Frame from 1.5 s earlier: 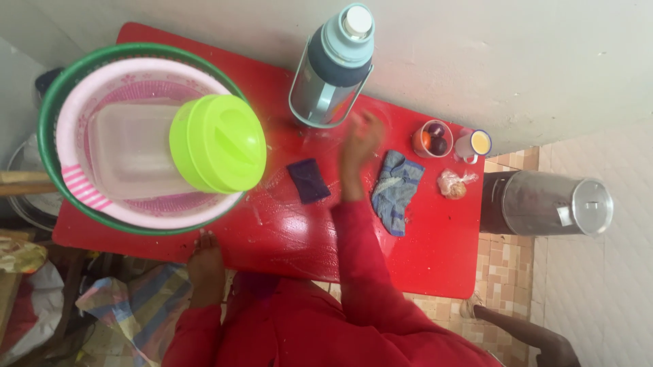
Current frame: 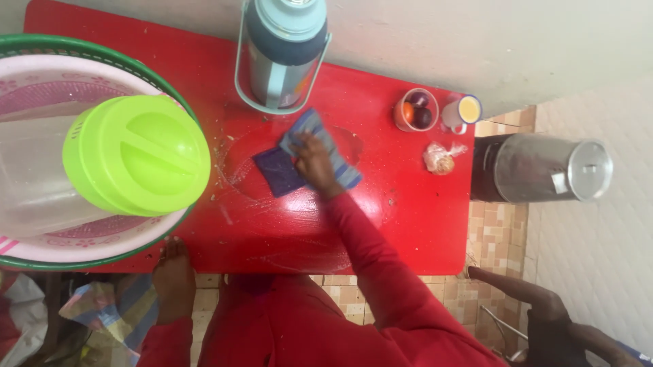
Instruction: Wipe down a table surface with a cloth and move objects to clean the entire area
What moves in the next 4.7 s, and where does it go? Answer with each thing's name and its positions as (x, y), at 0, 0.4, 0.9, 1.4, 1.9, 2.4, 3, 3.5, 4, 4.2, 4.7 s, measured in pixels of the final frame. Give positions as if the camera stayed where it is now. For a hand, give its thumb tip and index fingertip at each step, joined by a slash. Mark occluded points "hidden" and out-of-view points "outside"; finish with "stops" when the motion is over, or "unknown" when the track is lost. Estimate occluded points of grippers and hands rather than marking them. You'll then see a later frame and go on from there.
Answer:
dark purple scouring pad: (280, 170) (280, 170) (280, 170) (280, 170) (280, 170) (280, 170) (280, 170) (324, 157) (347, 132) (362, 151) (358, 151)
blue-grey cloth: (319, 151) (357, 180) (348, 147) (355, 193) (354, 199) (341, 162) (342, 219) (360, 208) stops
right hand: (300, 157)/(287, 142) (371, 171)/(373, 158) (344, 135)/(346, 132) (369, 177)/(371, 177) (369, 168)/(372, 170) (339, 124)/(339, 129) (334, 180)/(341, 180) (317, 160)/(321, 157) (350, 127)/(350, 132) (369, 142)/(367, 147) (370, 143)/(363, 145)

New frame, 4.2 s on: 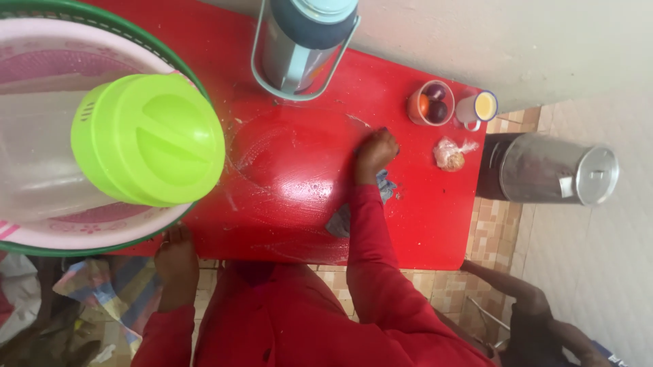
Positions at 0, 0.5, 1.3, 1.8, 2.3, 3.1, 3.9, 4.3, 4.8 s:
dark purple scouring pad: (382, 142) (381, 140) (256, 175) stops
blue-grey cloth: (367, 201) (367, 201) (367, 201) (354, 128) (343, 155) (323, 231) (337, 198) (305, 149) (344, 202)
left hand: (181, 238)/(179, 223) (180, 236)/(176, 225) (178, 241)/(176, 220) (180, 239)/(178, 221) (181, 239)/(179, 219) (199, 256)/(185, 221) (193, 253)/(180, 221) (192, 254)/(181, 221) (190, 248)/(182, 221)
right hand: (381, 130)/(378, 136) (382, 132)/(375, 133) (328, 165)/(341, 156) (350, 116)/(356, 101) (334, 159)/(326, 148) (305, 218)/(324, 206) (353, 186)/(361, 177) (299, 146)/(300, 130) (350, 189)/(353, 177)

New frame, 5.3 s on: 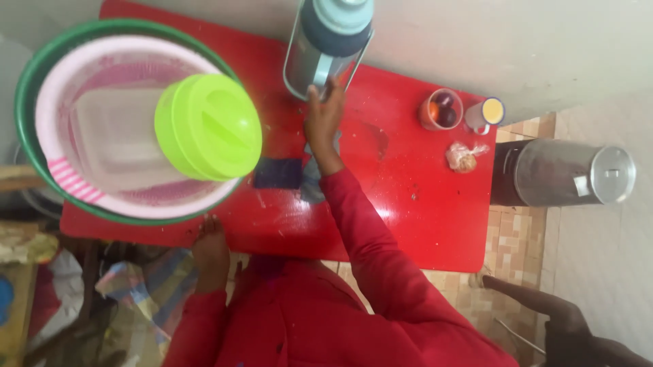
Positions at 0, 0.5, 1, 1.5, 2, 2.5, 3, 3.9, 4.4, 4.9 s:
dark purple scouring pad: (278, 173) (278, 173) (278, 173) (278, 173) (278, 173) (278, 173) (278, 173) (286, 177) (293, 68) (284, 63)
blue-grey cloth: (314, 175) (314, 175) (314, 175) (314, 175) (330, 123) (307, 64) (310, 118) (332, 172) stops
light blue thermos flask: (328, 46) (375, 41) (423, 63) (422, 74) stops
left hand: (212, 238)/(212, 214) (215, 236)/(213, 216) (210, 233)/(208, 217) (213, 234)/(210, 221) (214, 245)/(215, 236) (214, 247)/(214, 242) (215, 239)/(215, 234) (216, 237)/(217, 234) (232, 234)/(229, 230) (240, 238)/(213, 211)
right hand: (314, 89)/(332, 77) (378, 63)/(385, 70) (430, 84)/(430, 93) (400, 121)/(417, 116) (330, 110)/(337, 99) (296, 59)/(292, 48) (299, 113)/(294, 114) (277, 159)/(277, 148) (297, 79)/(298, 71) (283, 64)/(285, 64)

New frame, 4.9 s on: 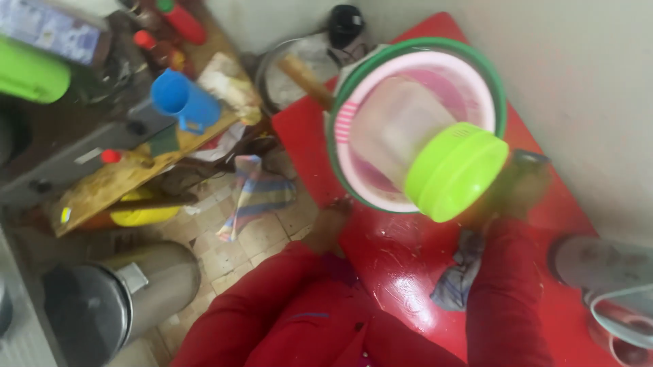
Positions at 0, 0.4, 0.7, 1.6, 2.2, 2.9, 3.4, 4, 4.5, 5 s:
dark purple scouring pad: (529, 163) hidden hidden (369, 211) (399, 260) (422, 217) (367, 198) (367, 229) (383, 209) (379, 224)
blue-grey cloth: (457, 273) (457, 273) (457, 273) (457, 273) (457, 273) (457, 273) (457, 273) (457, 273) (457, 273) (494, 274)
left hand: (346, 236)/(352, 201) (334, 243)/(349, 194) (351, 200)/(347, 194) (336, 212)/(350, 195) (330, 219)/(337, 203) (305, 185)/(316, 168) (306, 188)/(317, 171) (307, 186)/(318, 171) (307, 184)/(318, 168) (309, 182)/(319, 165)
right hand: (525, 163)/(524, 162) (467, 181)/(465, 183) (409, 195)/(403, 205) (361, 219)/(374, 204) (390, 254)/(412, 255) (405, 210)/(426, 206) (352, 198)/(365, 189) (354, 232)/(375, 226) (376, 218)/(400, 211) (497, 263)/(510, 254)

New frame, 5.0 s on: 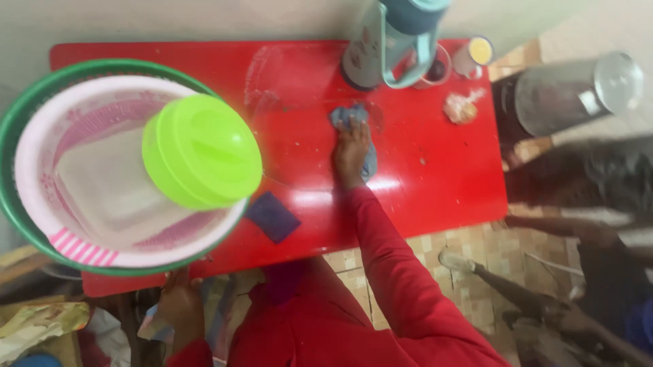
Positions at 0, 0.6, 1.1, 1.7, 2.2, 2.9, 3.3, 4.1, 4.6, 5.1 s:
blue-grey cloth: (354, 138) (255, 68) (280, 145) (296, 184) (306, 195) (306, 195) (306, 195) (332, 178) (262, 108) (304, 188)
left hand: (198, 278)/(183, 260) (209, 310)/(203, 315) (196, 289)/(191, 294) (196, 275)/(181, 263) (268, 247)/(254, 221) (267, 247)/(257, 216) (267, 247)/(257, 216) (269, 246)/(257, 223) (265, 244)/(258, 216) (235, 243)/(230, 233)
right hand: (342, 135)/(339, 120) (237, 64)/(224, 61) (238, 158)/(234, 153) (293, 181)/(287, 174) (314, 159)/(311, 142) (265, 141)/(253, 127) (261, 137)/(252, 128) (332, 177)/(337, 160) (259, 109)/(242, 103) (292, 200)/(274, 194)

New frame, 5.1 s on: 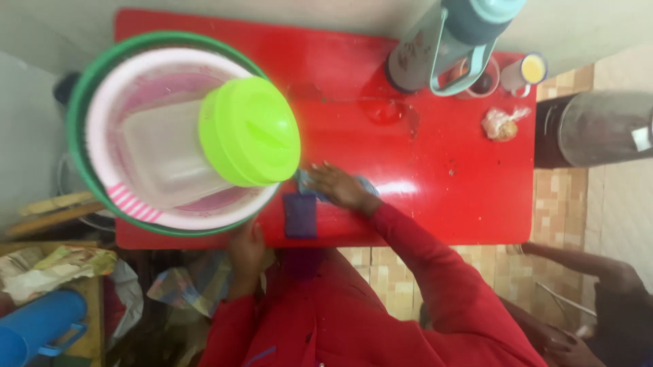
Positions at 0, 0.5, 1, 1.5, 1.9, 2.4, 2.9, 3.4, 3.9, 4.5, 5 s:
blue-grey cloth: (332, 183) (352, 190) (352, 190) (352, 190) (352, 190) (324, 186) (287, 160) (247, 70) (169, 20) (141, 120) (255, 148)
stack of metal pot, colanders and green-lidded jug: (180, 136) (204, 141) (193, 140) (296, 75) (348, 47) (351, 53) stops
left hand: (257, 223)/(254, 213) (126, 193)/(132, 185) (171, 120)/(171, 111) (243, 78)/(235, 68) (250, 73)/(249, 67) (191, 147)/(189, 141) (161, 196)/(154, 190) (165, 194)/(158, 183) (168, 195)/(161, 177) (166, 192)/(158, 175) (163, 192)/(155, 177)
right hand: (318, 192)/(302, 184) (318, 139)/(292, 129) (340, 124)/(329, 120) (411, 127)/(407, 127) (390, 126)/(391, 130) (334, 189)/(333, 178) (277, 162)/(270, 148) (239, 68)/(244, 51) (168, 25)/(142, 8) (136, 133)/(134, 141) (289, 146)/(281, 134)

